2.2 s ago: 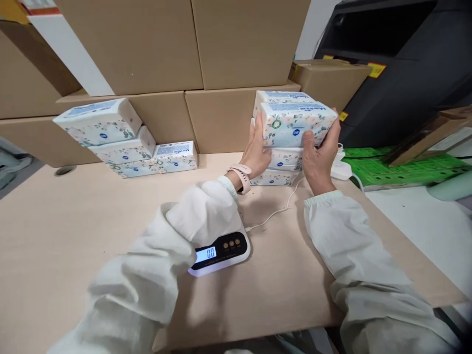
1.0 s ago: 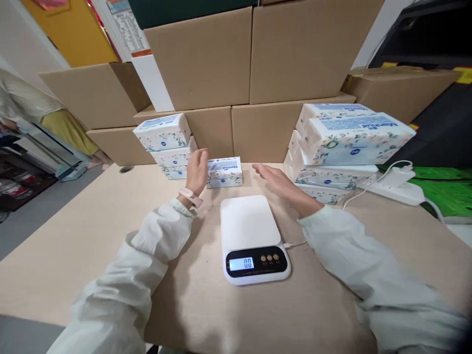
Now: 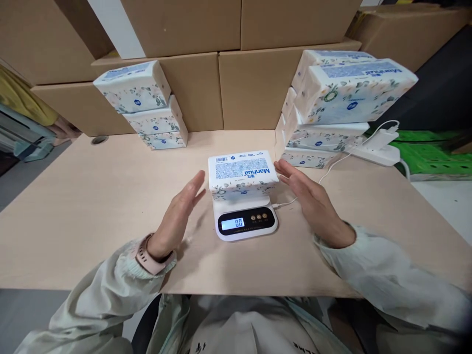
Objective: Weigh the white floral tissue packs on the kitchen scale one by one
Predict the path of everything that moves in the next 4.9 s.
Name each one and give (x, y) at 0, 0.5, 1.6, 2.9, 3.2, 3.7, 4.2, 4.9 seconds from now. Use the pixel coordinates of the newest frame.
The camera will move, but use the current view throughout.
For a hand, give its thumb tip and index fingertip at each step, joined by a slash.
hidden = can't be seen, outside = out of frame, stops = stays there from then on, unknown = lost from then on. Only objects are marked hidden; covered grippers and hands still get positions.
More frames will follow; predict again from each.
white floral tissue pack: (133, 87) (133, 87) (133, 87) (133, 87) (133, 87) (192, 129) (240, 177) (240, 177)
left hand: (194, 181)/(209, 171) (179, 183)/(194, 182) (174, 181)/(191, 181) (162, 105)/(166, 98) unknown
right hand: (287, 179)/(278, 162) (297, 189)/(290, 185) (288, 189)/(284, 176) (229, 118)/(223, 108) unknown

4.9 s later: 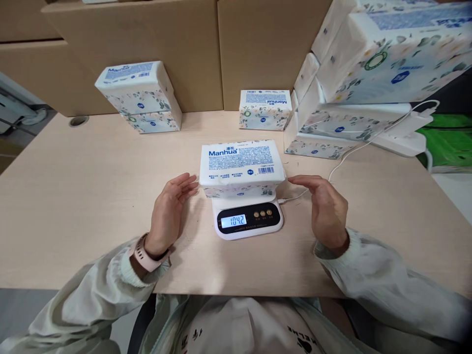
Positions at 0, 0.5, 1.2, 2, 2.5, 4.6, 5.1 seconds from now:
white floral tissue pack: (136, 88) (136, 88) (136, 88) (136, 88) (136, 88) (203, 128) (242, 166)
left hand: (178, 182)/(189, 176) (180, 183)/(191, 176) (186, 184)/(191, 177) (186, 185)/(190, 177) (184, 184)/(188, 177) (137, 153)/(179, 117) (168, 177)/(188, 165)
right hand: (316, 186)/(294, 183) (318, 186)/(294, 187) (319, 190)/(294, 191) (317, 192)/(289, 193) (311, 192)/(288, 191) (243, 113)/(220, 97) (305, 184)/(299, 160)

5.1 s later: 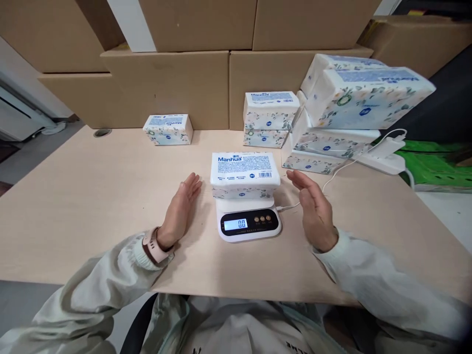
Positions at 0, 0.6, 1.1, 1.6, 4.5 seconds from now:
white floral tissue pack: (168, 130) (168, 130) (168, 130) (168, 130) (195, 139)
left hand: (183, 180)/(197, 172) (175, 177)/(193, 178) (176, 177)/(195, 180) (177, 177)/(196, 182) (163, 120)/(189, 132)
right hand: (299, 190)/(293, 170) (312, 190)/(299, 177) (309, 191)/(289, 185) (305, 193)/(286, 188) (212, 133)/(209, 133)

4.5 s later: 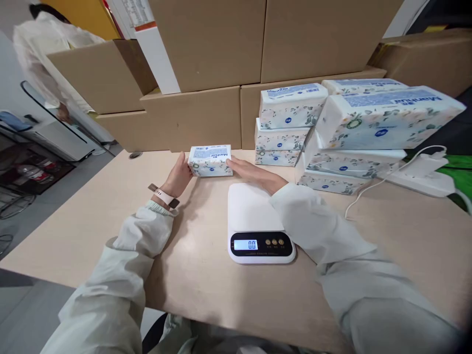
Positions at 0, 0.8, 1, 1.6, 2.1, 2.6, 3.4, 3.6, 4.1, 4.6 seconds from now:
white floral tissue pack: (210, 160) (258, 198) stops
left hand: (183, 147)/(205, 154) (209, 207)/(216, 186) (203, 208)/(211, 189) (208, 211)/(216, 193) (209, 211)/(217, 195) (212, 214)/(218, 195) (219, 221)/(220, 196) (219, 221)/(219, 197) (224, 217)/(223, 191) (223, 211)/(224, 187)
right hand: (224, 158)/(223, 155) (318, 217)/(307, 199) (330, 225)/(322, 205) (316, 229)/(307, 219) (314, 229)/(307, 219) (315, 230)/(303, 220) (305, 229)/(299, 213) (302, 228)/(299, 210) (296, 222)/(297, 198) (298, 225)/(297, 197)

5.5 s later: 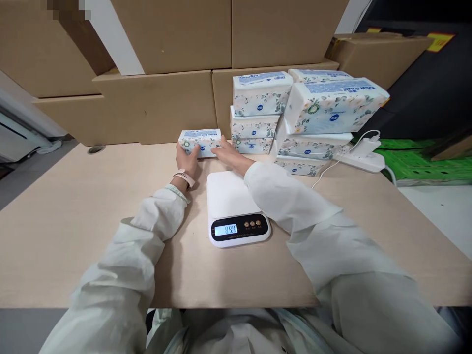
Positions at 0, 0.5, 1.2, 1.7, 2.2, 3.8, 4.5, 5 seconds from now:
white floral tissue pack: (336, 106) (336, 106) (241, 182) (239, 183) (239, 183) (236, 180) (193, 121) (194, 120)
left hand: (201, 141)/(189, 136) (253, 99)/(259, 90) (209, 206)/(221, 178) (183, 194)/(187, 182) (185, 194)/(192, 187) (205, 193)/(215, 179) unknown

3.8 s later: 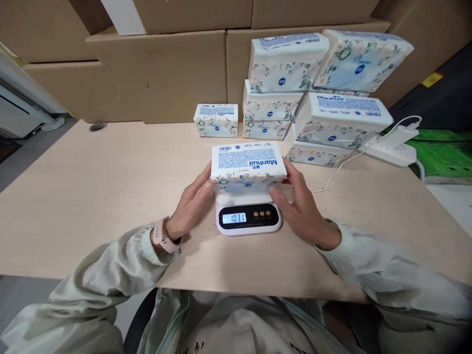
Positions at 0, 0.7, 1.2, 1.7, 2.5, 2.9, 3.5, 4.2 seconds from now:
white floral tissue pack: (248, 167) (201, 98) stops
white floral tissue pack: (341, 120) (341, 120) (341, 120) (343, 107) (248, 167) stops
right hand: (269, 193)/(279, 158) (218, 100)/(206, 94) (415, 122)/(402, 110) (381, 146)/(367, 110) (324, 185)/(308, 171) (320, 185)/(305, 173) (315, 187)/(296, 177) (314, 188)/(295, 178)

